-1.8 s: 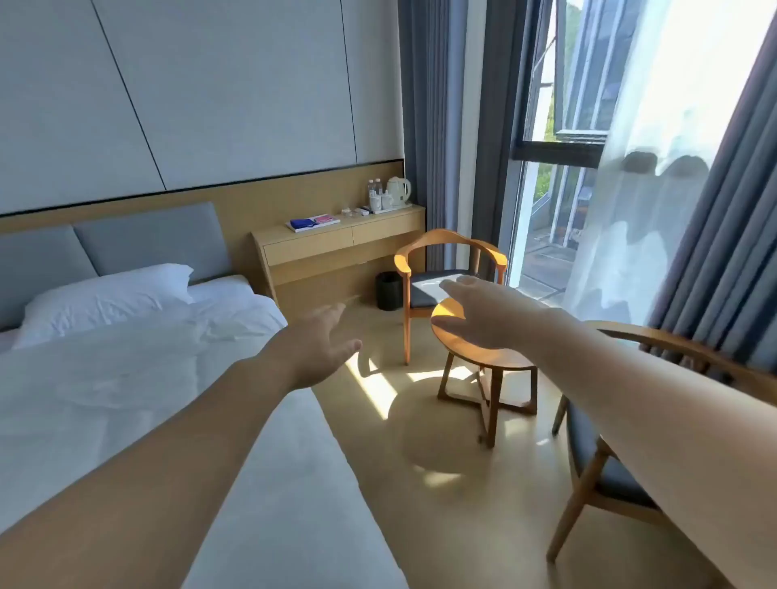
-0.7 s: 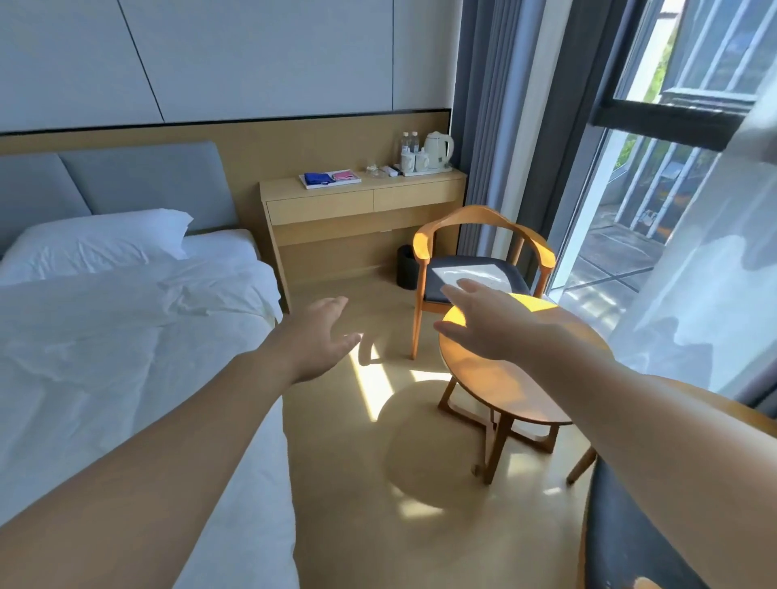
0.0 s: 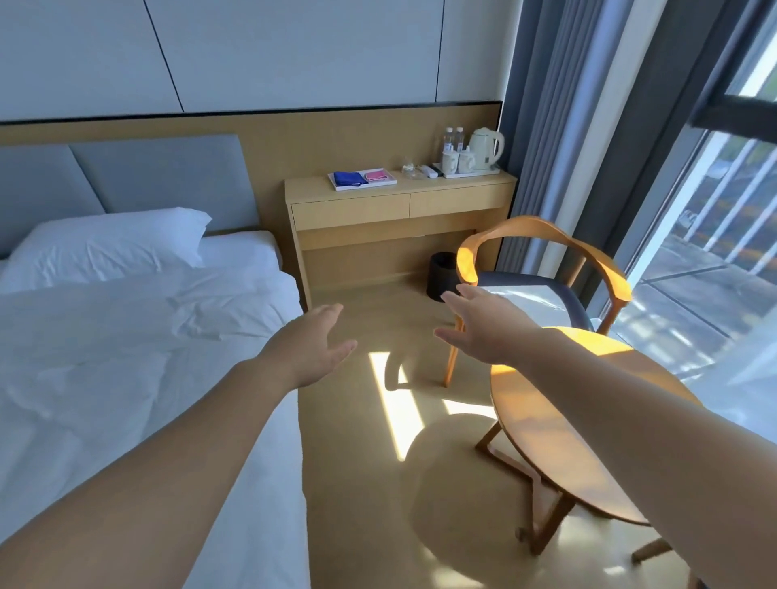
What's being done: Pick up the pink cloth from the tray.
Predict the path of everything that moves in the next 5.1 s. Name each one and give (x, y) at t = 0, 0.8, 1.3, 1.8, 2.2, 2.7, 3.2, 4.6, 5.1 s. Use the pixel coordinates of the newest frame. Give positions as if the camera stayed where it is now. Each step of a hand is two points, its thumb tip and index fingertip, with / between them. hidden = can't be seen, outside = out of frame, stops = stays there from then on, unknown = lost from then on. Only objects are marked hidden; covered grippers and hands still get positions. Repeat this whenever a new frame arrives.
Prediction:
left hand: (354, 335)/(340, 297) (347, 250)/(338, 230) (369, 216)/(358, 202) (347, 196)/(340, 184) (332, 183)/(327, 173) (341, 175)/(337, 168) (353, 160)/(347, 154) (355, 160)/(353, 158) (362, 159)/(359, 158)
right hand: (430, 327)/(438, 293) (397, 250)/(404, 230) (409, 214)/(412, 203) (384, 195)/(389, 187) (366, 182)/(373, 175) (370, 175)/(376, 170) (381, 159)/(383, 156) (381, 175)/(374, 172) (378, 169)/(374, 171)

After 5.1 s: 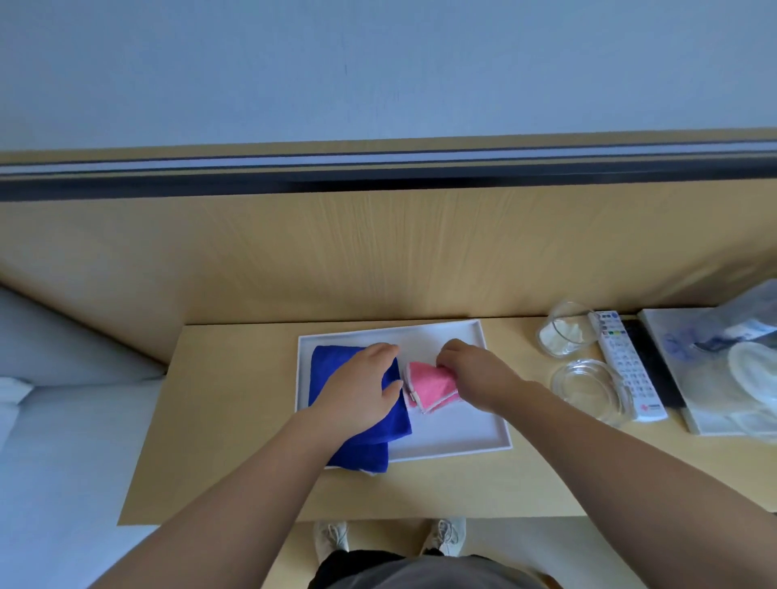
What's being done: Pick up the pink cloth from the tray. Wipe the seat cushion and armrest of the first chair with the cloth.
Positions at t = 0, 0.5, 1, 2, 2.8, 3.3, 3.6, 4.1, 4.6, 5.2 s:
pink cloth: (435, 385) (433, 363) (421, 467) outside outside outside outside outside outside outside
left hand: (400, 377)/(398, 341) (405, 368)/(400, 376) (419, 421)/(462, 394) outside outside outside outside outside outside outside
right hand: (456, 377)/(440, 373) (457, 362)/(449, 336) (473, 489)/(425, 446) outside outside outside outside outside outside outside

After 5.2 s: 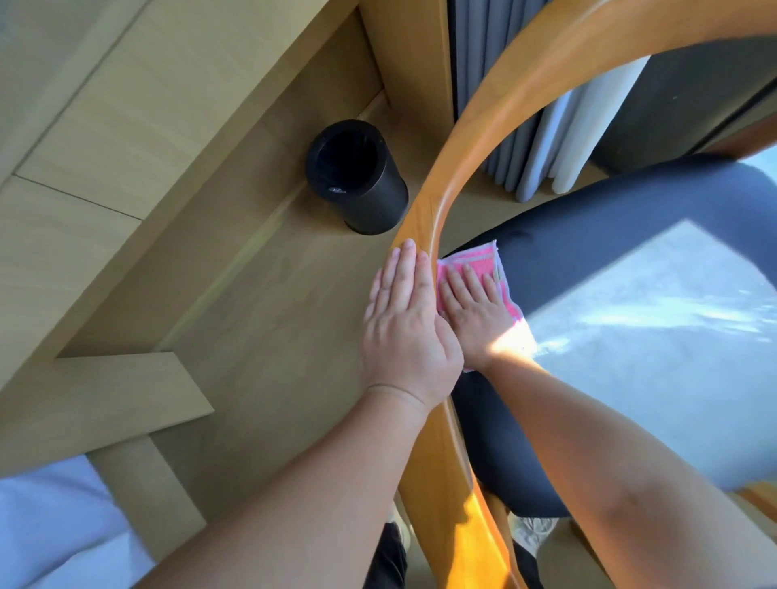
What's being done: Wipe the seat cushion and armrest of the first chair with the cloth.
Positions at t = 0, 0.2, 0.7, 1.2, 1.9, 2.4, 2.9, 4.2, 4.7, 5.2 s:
pink cloth: (480, 304) (499, 371) (495, 338) (492, 319) (541, 448) (527, 310) (537, 301) (543, 286) (547, 272) (651, 432)
left hand: (430, 304)/(420, 247) (433, 307)/(420, 247) (435, 310)/(423, 248) (456, 322)/(469, 281) (466, 357)/(448, 375) (474, 355)/(452, 376) (476, 352)/(449, 374) (473, 350)/(453, 372) (473, 355)/(454, 372) (487, 349)/(460, 375)
right hand: (436, 316)/(441, 276) (460, 398)/(450, 358) (462, 340)/(459, 309) (458, 325)/(464, 295) (506, 459)/(508, 423) (500, 317)/(512, 285) (512, 295)/(530, 269) (514, 269)/(531, 247) (521, 258)/(544, 237) (634, 409)/(668, 391)

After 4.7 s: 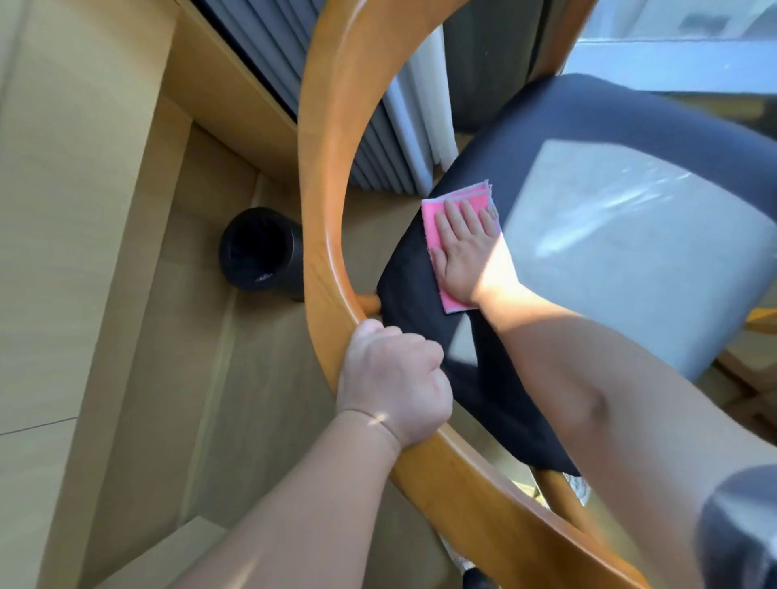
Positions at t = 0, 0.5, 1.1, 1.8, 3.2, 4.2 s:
pink cloth: (466, 245) (634, 329) (667, 358) (553, 283) (483, 202) (510, 229)
left hand: (430, 361)/(421, 388) (437, 349)/(428, 387) (449, 353)/(434, 385) (413, 23)/(431, 1) outside outside
right hand: (437, 247)/(446, 218) (607, 318)/(625, 285) (633, 340)/(656, 318) (527, 256)/(535, 251) (457, 178)/(465, 160) (486, 204)/(509, 184)

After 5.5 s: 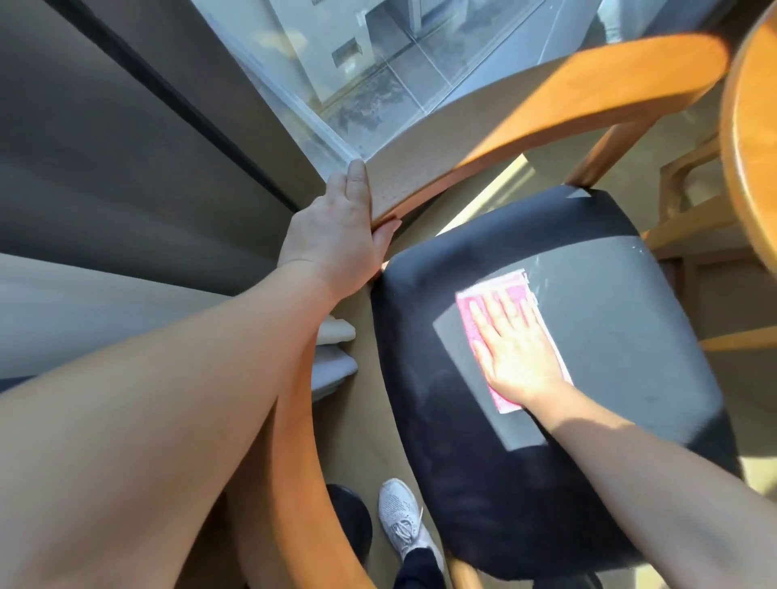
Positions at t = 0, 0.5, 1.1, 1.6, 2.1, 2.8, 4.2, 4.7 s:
pink cloth: hidden hidden (517, 316) (510, 257) (601, 368) (587, 325) (675, 360) (633, 272)

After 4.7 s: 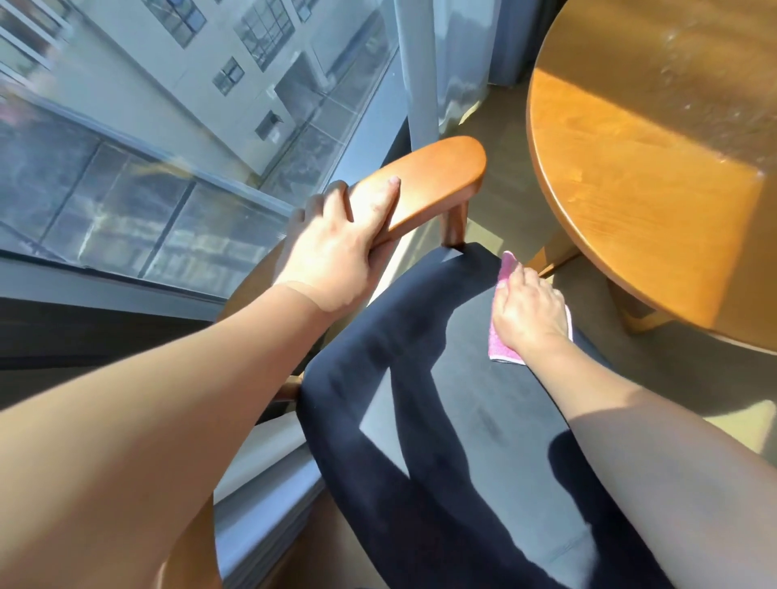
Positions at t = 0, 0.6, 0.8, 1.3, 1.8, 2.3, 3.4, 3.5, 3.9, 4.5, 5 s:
pink cloth: (524, 311) (491, 307) (520, 324) (593, 398) (669, 493) hidden hidden hidden hidden hidden outside
left hand: (391, 234)/(389, 176) (389, 237)/(387, 176) (387, 236)/(384, 176) (373, 383)/(383, 341) (361, 556)/(361, 485) unknown
right hand: (508, 285)/(521, 271) (463, 305)/(465, 284) (495, 314)/(500, 282) (579, 393)/(600, 355) (669, 459)/(655, 460) unknown

